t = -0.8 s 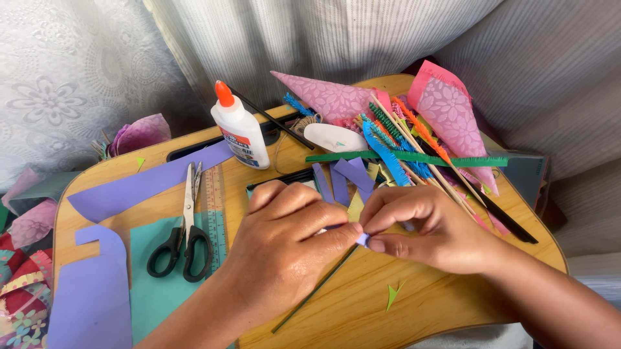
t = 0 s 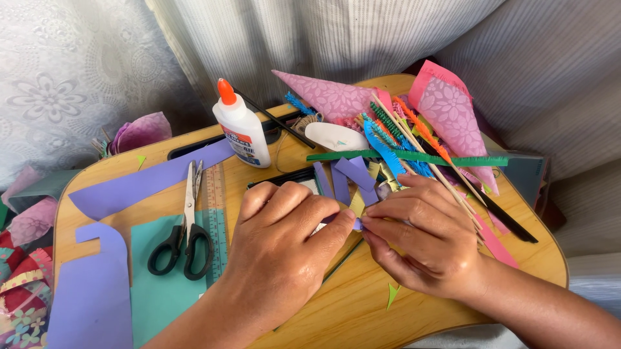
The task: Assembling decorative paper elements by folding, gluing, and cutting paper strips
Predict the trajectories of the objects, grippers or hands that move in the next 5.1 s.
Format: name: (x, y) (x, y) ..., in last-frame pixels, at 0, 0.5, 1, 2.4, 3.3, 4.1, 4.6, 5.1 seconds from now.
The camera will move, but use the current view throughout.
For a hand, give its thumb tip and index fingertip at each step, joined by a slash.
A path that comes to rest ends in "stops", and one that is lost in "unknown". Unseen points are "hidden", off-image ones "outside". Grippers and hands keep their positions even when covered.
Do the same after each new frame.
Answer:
small purple paper strip: (356, 225) (358, 226) (359, 227) (360, 240) (361, 241) (364, 248) (375, 234) (375, 214)
left hand: (338, 211)/(347, 217) (343, 213)/(348, 218) (339, 210)/(349, 219) (330, 220)/(352, 233) (330, 238)/(344, 246) (308, 256)/(338, 256) (326, 236)/(347, 246) (346, 229)/(346, 237)
right hand: (366, 229)/(366, 226) (371, 227)/(372, 229) (373, 229)/(374, 230) (377, 243)/(367, 228) (371, 243)/(366, 240) (376, 251)/(369, 242) (366, 247)/(375, 193) (374, 241)/(384, 165)

